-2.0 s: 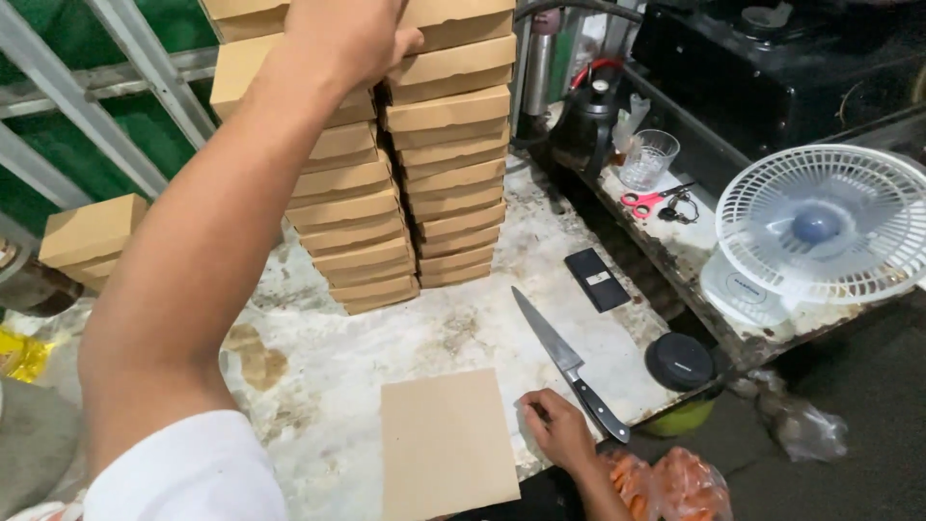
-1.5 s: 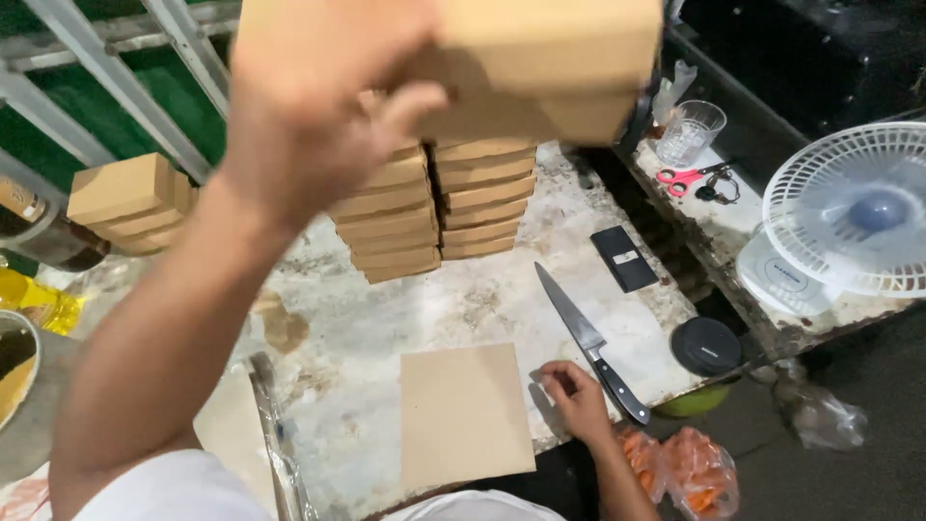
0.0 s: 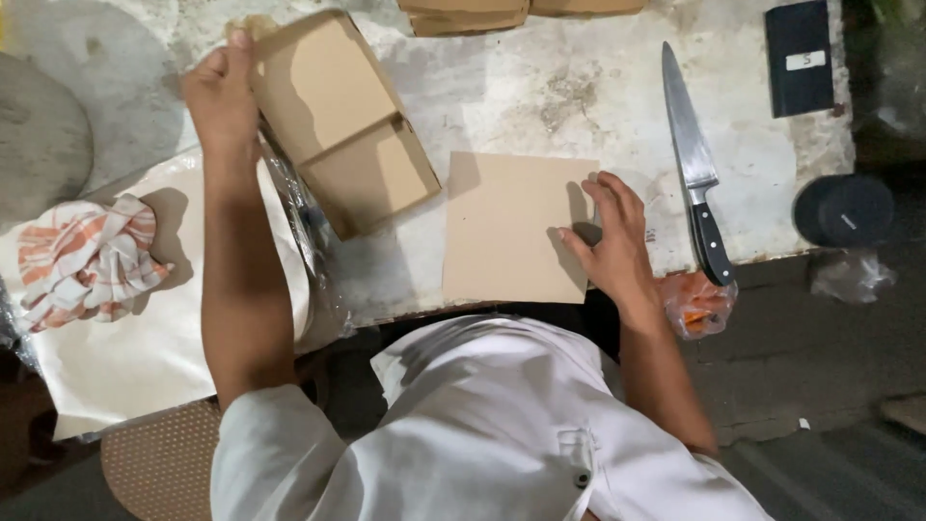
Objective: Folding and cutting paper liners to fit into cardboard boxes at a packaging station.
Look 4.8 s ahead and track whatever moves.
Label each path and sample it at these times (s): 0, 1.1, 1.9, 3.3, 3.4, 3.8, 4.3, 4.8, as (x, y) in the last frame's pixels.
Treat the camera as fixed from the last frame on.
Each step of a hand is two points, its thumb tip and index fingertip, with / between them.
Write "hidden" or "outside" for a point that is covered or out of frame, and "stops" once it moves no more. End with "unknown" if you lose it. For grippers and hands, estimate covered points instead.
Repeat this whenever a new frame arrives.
small brown cardboard box: (340, 127) (312, 98) stops
brown glossy paper liner: (521, 229) (522, 210) (517, 212) (514, 207) (511, 207) (513, 207) (516, 211) (536, 176)
left hand: (237, 28)/(248, 79) (468, 238)/(472, 223) (459, 201)/(442, 205) (493, 219)/(461, 174) (492, 219)/(460, 174) (485, 221)/(456, 175) (469, 246)/(439, 186) (503, 226)/(482, 179)
right hand: (564, 230)/(584, 187) (584, 273)/(602, 226) (576, 218)/(599, 192) (549, 218)/(562, 177) (519, 225)/(522, 182) (474, 229)/(474, 181) (558, 230)/(576, 163) (671, 229)/(715, 195)

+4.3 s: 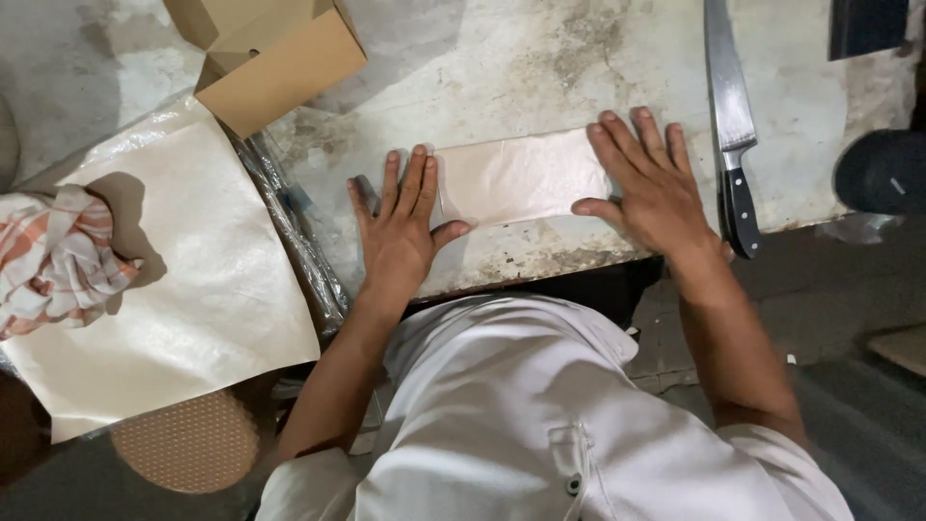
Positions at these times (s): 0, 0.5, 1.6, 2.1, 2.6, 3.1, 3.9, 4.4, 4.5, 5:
brown glossy paper liner: (521, 178) (545, 142) (656, 131) (683, 167) (671, 158) (680, 143) (683, 145) (674, 157) stops
black-handled chef's knife: (734, 135) (730, 138) (691, 309) (703, 317) (663, 286) (676, 258) (686, 254) (674, 273) (675, 256) (677, 258)
left hand: (470, 225)/(433, 158) (509, 202)/(484, 150) (664, 202)/(663, 193) (662, 274)/(677, 246) (708, 227)/(724, 153) (710, 234)/(729, 157) (723, 228)/(738, 146) (713, 231)/(729, 151) (710, 232)/(725, 152) (708, 234)/(722, 155)
right hand: (572, 207)/(594, 126) (699, 201)/(754, 163) (678, 354)/(689, 330) (687, 352)/(693, 324) (641, 326)/(641, 309) (654, 291)/(644, 281) (660, 288)/(653, 281) (653, 307)/(652, 297) (652, 292)/(651, 282) (653, 297)/(652, 288)

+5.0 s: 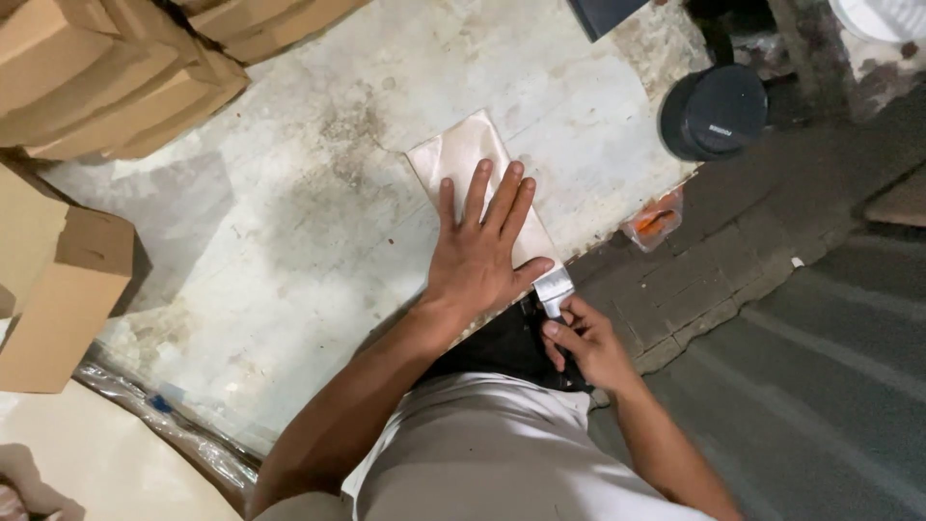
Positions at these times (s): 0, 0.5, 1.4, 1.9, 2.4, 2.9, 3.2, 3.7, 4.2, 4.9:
brown glossy paper liner: (480, 205) (489, 210) (488, 215) (489, 209) (482, 215) (486, 228) (486, 226) (486, 223) (492, 231) (491, 230)
black-handled chef's knife: (553, 285) (559, 293) (555, 289) (555, 285) (553, 296) (547, 314) (550, 311) (549, 299) (553, 299) (555, 276)
left hand: (553, 265)/(531, 184) (554, 263)/(535, 178) (554, 266)/(532, 186) (556, 266)/(536, 187) (558, 253)/(524, 170) (548, 250)/(516, 172) (549, 252)/(516, 171) (547, 252)/(517, 173) (549, 257)/(522, 176) (549, 260)/(526, 179)
right hand: (551, 330)/(547, 321) (549, 329)/(557, 339) (548, 324)/(543, 317) (549, 326)/(545, 313) (545, 333)/(536, 318) (536, 345)/(529, 331) (539, 342)/(532, 330) (540, 332)/(533, 322) (539, 331)/(530, 320) (538, 319)/(531, 310)

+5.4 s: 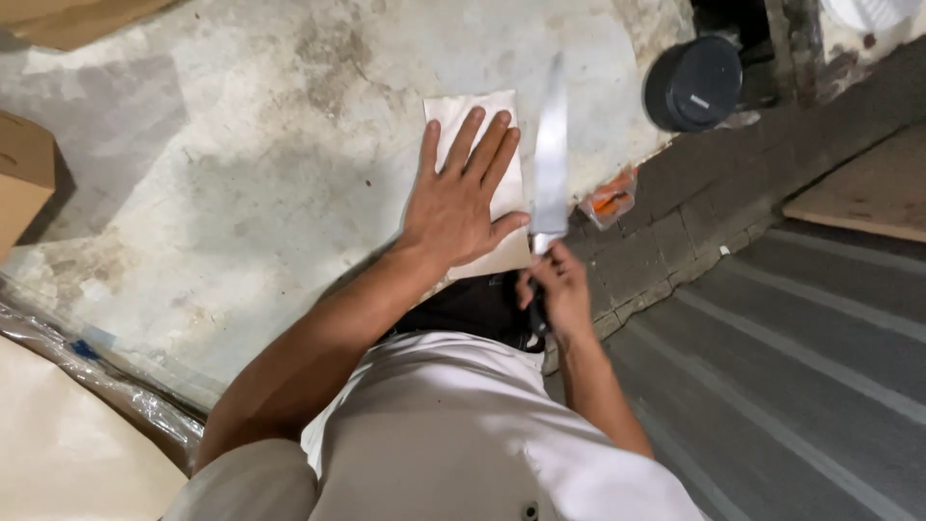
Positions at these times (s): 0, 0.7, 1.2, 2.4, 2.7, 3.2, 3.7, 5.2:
small brown cardboard box: (25, 174) (25, 174) (25, 174) (44, 154) outside outside outside outside
brown glossy paper liner: (477, 182) (412, 129) (343, 122) outside outside outside outside outside
black-handled chef's knife: (547, 220) (568, 152) (530, 76) (528, 93) stops
left hand: (532, 218)/(515, 135) (452, 169)/(413, 71) (375, 211)/(297, 123) outside outside outside outside outside
right hand: (531, 266)/(526, 255) (572, 210)/(578, 167) (556, 138)/(548, 83) (24, 217)/(2, 215) (44, 193)/(19, 198) (30, 196)/(30, 190) (0, 213)/outside (55, 209)/outside

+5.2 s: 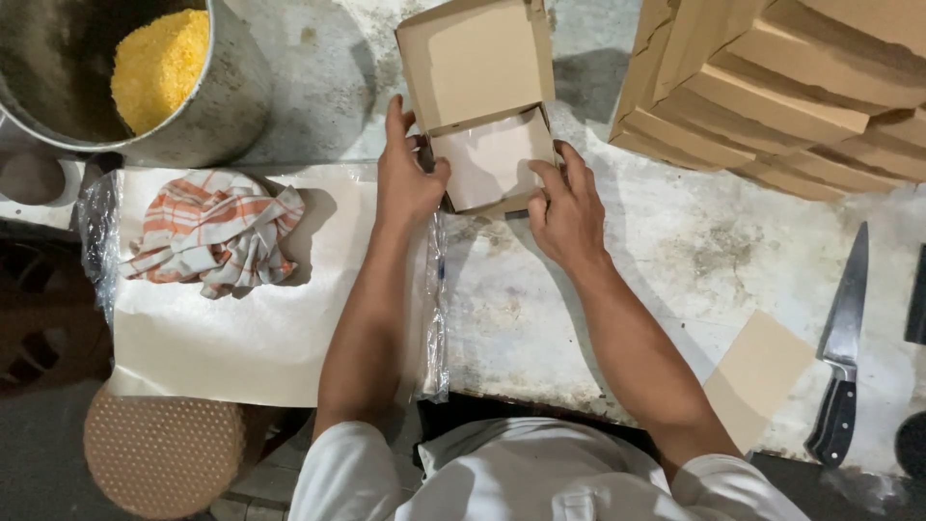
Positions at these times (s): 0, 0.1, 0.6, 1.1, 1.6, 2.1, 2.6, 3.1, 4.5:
small brown cardboard box: (483, 113) (482, 112) (486, 109) (517, 143) (521, 139) (520, 142) (518, 143) (511, 147) outside
brown glossy paper liner: (492, 159) (491, 161) (494, 162) (517, 169) hidden hidden hidden hidden hidden
left hand: (437, 158)/(394, 95) (437, 164)/(404, 97) (465, 128)/(412, 84) (439, 154)/(469, 128) (449, 169)/(488, 147) (488, 208)/(489, 154) (481, 210)/(482, 157) (470, 209)/(482, 155) (453, 160)/(442, 127)
right hand: (545, 196)/(533, 165) (542, 193)/(534, 160) (537, 184)/(555, 140) (578, 163)/(582, 139) (568, 171)/(597, 132) (562, 165)/(587, 132) (573, 178)/(578, 137) (557, 160)/(568, 163) outside

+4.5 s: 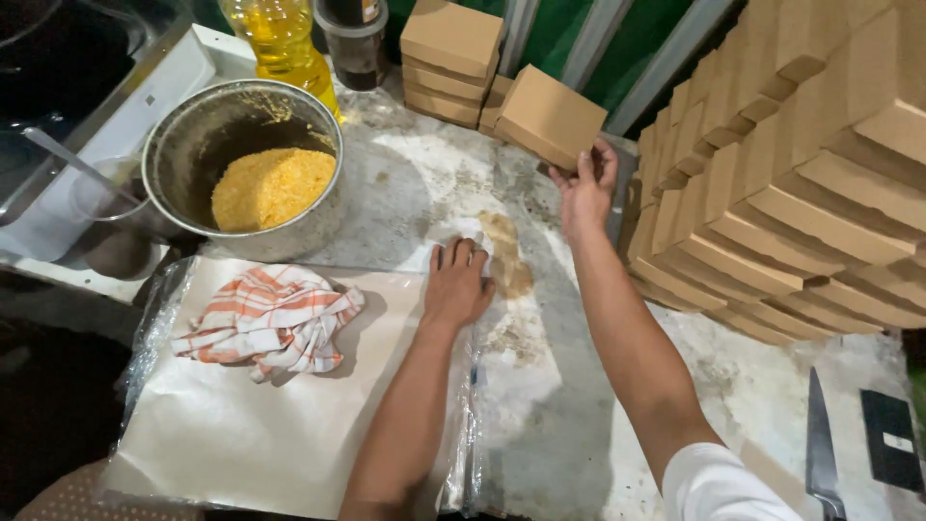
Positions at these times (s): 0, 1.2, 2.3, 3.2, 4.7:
small brown cardboard box: (551, 117) (533, 95) (528, 104) stops
brown paper liner half: (774, 475) (774, 475) (774, 475) (774, 475) (727, 518)
left hand: (491, 283)/(483, 257) (491, 279)/(484, 256) (492, 289)/(486, 261) (497, 292)/(495, 269) (502, 291)/(498, 270)
right hand: (586, 150)/(598, 140) (567, 108)/(575, 95) (523, 338)/(519, 304) outside/(633, 507) outside

